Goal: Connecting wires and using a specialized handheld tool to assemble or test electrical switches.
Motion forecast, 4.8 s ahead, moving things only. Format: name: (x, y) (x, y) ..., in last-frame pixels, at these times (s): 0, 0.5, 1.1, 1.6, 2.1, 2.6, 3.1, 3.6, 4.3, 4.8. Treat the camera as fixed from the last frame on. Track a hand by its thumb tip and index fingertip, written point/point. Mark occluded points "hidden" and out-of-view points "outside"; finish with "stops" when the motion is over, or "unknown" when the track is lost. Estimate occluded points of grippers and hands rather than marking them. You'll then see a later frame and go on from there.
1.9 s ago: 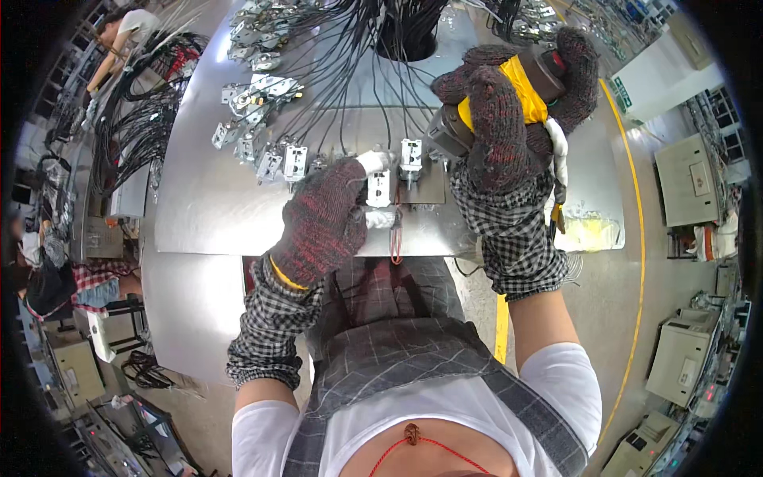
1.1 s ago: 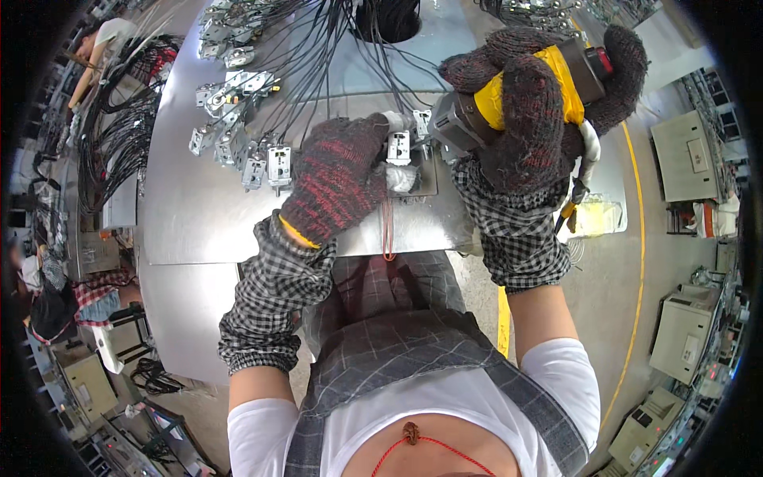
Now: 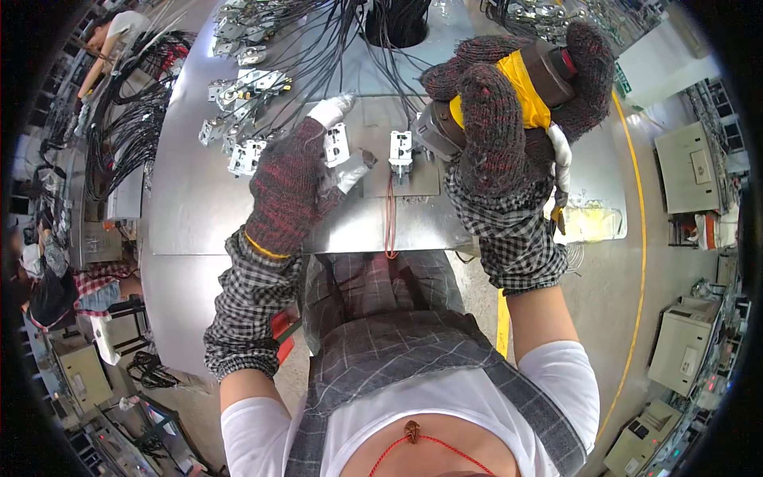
yellow-taped handheld power tool: (501, 98) (497, 94) (494, 79) (513, 85) (490, 102) (498, 100) (500, 81) (575, 90) (525, 60) (478, 89)
metal switch with black lead: (401, 149) (401, 149) (452, 180) hidden hidden hidden hidden hidden hidden hidden
metal switch with black lead: (336, 145) (368, 167) (382, 145) (411, 138) (401, 152) (401, 152) (401, 152) (401, 152) (401, 152) hidden
metal switch with black lead: hidden hidden hidden hidden hidden (346, 172) (390, 165) (433, 160) (396, 143) (401, 155)
left hand: (366, 162)/(348, 98) (370, 186)/(373, 132) (398, 172)/(387, 114) (401, 163)/(398, 116) (318, 200)/(309, 159) (376, 188)/(364, 128) (346, 199)/(346, 167) (448, 193)/(428, 135) (410, 183)/(393, 123) (413, 179)/(389, 130)
right hand: (488, 90)/(539, 38) (453, 106)/(486, 44) (482, 53)/(541, 5) (497, 70)/(543, 25) (488, 75)/(550, 35) (490, 71)/(518, 36) (489, 70)/(538, 15) (591, 61)/(634, 46) (500, 37)/outside (506, 58)/(463, 52)

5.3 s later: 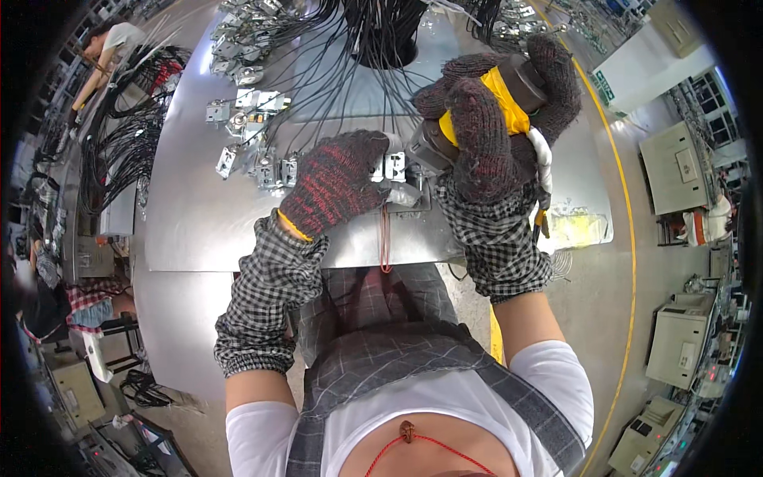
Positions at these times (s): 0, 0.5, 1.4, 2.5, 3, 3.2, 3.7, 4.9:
yellow-taped handheld power tool: (479, 113) (479, 110) (511, 101) (488, 110) (479, 106) (479, 104) (483, 102) (485, 112)
metal switch with black lead: (396, 167) (425, 180) (425, 180) (425, 180) (425, 180) (425, 180) (425, 180) hidden
metal switch with black lead: (377, 171) (375, 167) (383, 153) (398, 163) stops
metal switch with black lead: hidden hidden hidden hidden (347, 192) (347, 192) (370, 189) (396, 164)
left hand: (402, 196)/(384, 138) (393, 201)/(373, 124) (396, 181)/(389, 126) (393, 186)/(389, 136) (349, 216)/(356, 158) (345, 206)/(349, 154) (382, 206)/(373, 152) (410, 201)/(392, 143)
right hand: (487, 110)/(502, 84) (465, 93)/(453, 59) (516, 73)/(595, 50) (451, 114)/(491, 53) (476, 98)/(530, 46) (444, 115)/(487, 40) (479, 83)/(530, 34) (508, 119)/(494, 86)

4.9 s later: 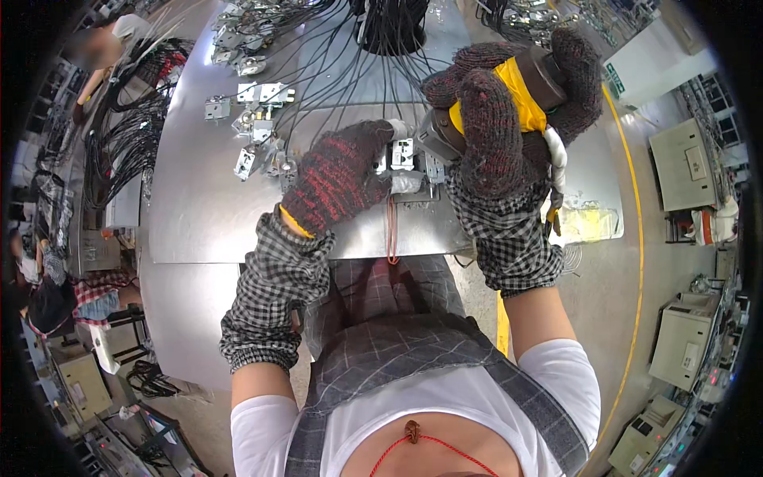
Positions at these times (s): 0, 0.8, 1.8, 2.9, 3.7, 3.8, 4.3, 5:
yellow-taped handheld power tool: (495, 101) (520, 97) (489, 109) (509, 122) (515, 120) (502, 107) (513, 91) (494, 104)
metal switch with black lead: (403, 154) (426, 164) hidden hidden hidden hidden hidden hidden
metal switch with black lead: (381, 160) (389, 154) (401, 157) (401, 157) hidden hidden hidden hidden
metal switch with black lead: hidden hidden (329, 177) (364, 171) (362, 145) (372, 140) (397, 151) (436, 172)
left hand: (417, 192)/(399, 132) (418, 188)/(402, 128) (318, 196)/(312, 152) (376, 198)/(377, 137) (376, 179)/(378, 126) (385, 171)/(384, 115) (394, 175)/(388, 127) (412, 192)/(392, 125)
right hand: (519, 109)/(504, 75) (512, 86)/(591, 52) (457, 92)/(545, 40) (455, 123)/(512, 37) (492, 123)/(498, 86) (481, 104)/(494, 60) (513, 63)/(537, 14) (476, 112)/(467, 85)

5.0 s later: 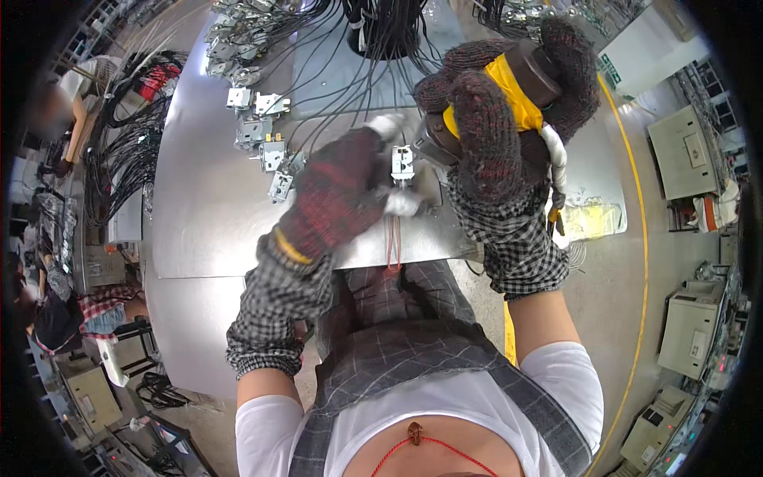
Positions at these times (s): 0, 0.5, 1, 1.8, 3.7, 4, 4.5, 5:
yellow-taped handheld power tool: (491, 105) (511, 88) (511, 105) (501, 111) (487, 107) (503, 108) (523, 98) (514, 108)
metal switch with black lead: hidden (391, 177) (407, 160) (400, 163) (435, 190) stops
metal switch with black lead: hidden hidden hidden hidden hidden (351, 182) (379, 178) (399, 160)
left hand: (414, 199)/(390, 132) (405, 201)/(397, 143) (400, 181)/(404, 135) (412, 189)/(400, 135) (352, 206)/(356, 177) (346, 203)/(349, 171) (389, 200)/(389, 141) (414, 189)/(400, 137)
right hand: (473, 113)/(463, 87) (517, 67)/(544, 23) (477, 105)/(561, 45) (426, 118)/(450, 72) (426, 113)/(484, 39) (441, 112)/(508, 44) (517, 78)/(552, 42) (513, 76)/(593, 43)

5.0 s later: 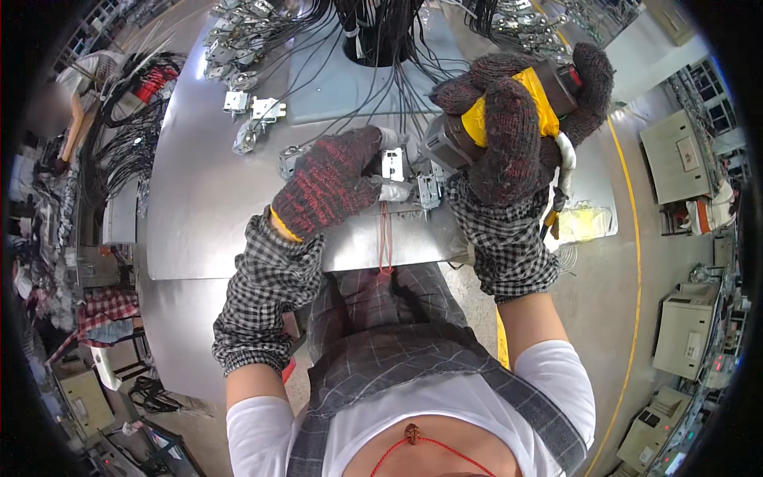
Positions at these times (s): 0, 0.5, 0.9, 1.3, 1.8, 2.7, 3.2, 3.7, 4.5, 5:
yellow-taped handheld power tool: (503, 113) (507, 117) (497, 112) (475, 126) (473, 123) (484, 119) (558, 121) (500, 110) (483, 120) (480, 117)
metal switch with black lead: (392, 165) (396, 166) (393, 166) (389, 175) (392, 173) (397, 169) (454, 175) (426, 182) stops
metal switch with black lead: hidden hidden hidden hidden hidden (351, 176) (414, 172) (397, 168) stops
metal switch with black lead: (247, 137) (247, 137) (247, 137) (247, 137) (247, 137) (247, 137) (247, 137) (247, 137) (247, 137) (252, 158)
left hand: (406, 193)/(394, 142) (403, 196)/(392, 145) (405, 196)/(385, 153) (402, 203)/(385, 158) (400, 204)/(390, 151) (352, 212)/(367, 164) (427, 202)/(416, 137) (413, 203)/(394, 146) (407, 196)/(395, 148) (367, 36)/(347, 5)
right hand: (502, 82)/(580, 50) (476, 89)/(501, 56) (488, 89)/(548, 42) (446, 114)/(457, 70) (417, 134)/(437, 78) (475, 104)/(519, 47) (571, 85)/(601, 56) (494, 80)/(575, 43) (479, 96)/(544, 50) (473, 93)/(545, 49)

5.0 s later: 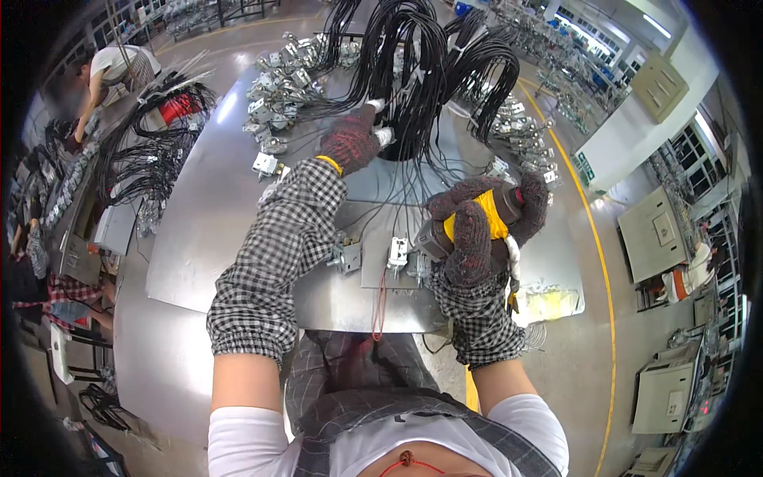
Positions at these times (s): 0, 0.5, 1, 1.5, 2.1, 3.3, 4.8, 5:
yellow-taped handheld power tool: (471, 221) (470, 220) (475, 220) (474, 218) (475, 219) (471, 222) (474, 210) (494, 207)
metal switch with black lead: (351, 256) (351, 256) (351, 256) (351, 256) hidden (367, 259) (402, 254) (402, 254)
metal switch with black lead: (335, 250) (335, 250) (335, 250) (335, 250) hidden hidden (358, 261) (375, 267)
metal switch with black lead: (282, 222) (286, 244) (290, 266) (298, 258) (302, 226) hidden hidden hidden
left hand: (388, 133)/(376, 101) (380, 224)/(365, 206) (316, 275)/(326, 208) (280, 275)/(300, 223) (362, 275)/(375, 247) (384, 284)/(374, 235) (367, 279)/(361, 231) (394, 276)/(378, 232)
right hand: (469, 203)/(524, 170) (476, 202)/(526, 174) (474, 205)/(529, 164) (472, 198)/(535, 162) (471, 200)/(531, 163) (466, 204)/(515, 160) (474, 200)/(440, 180) (519, 202)/(501, 165)

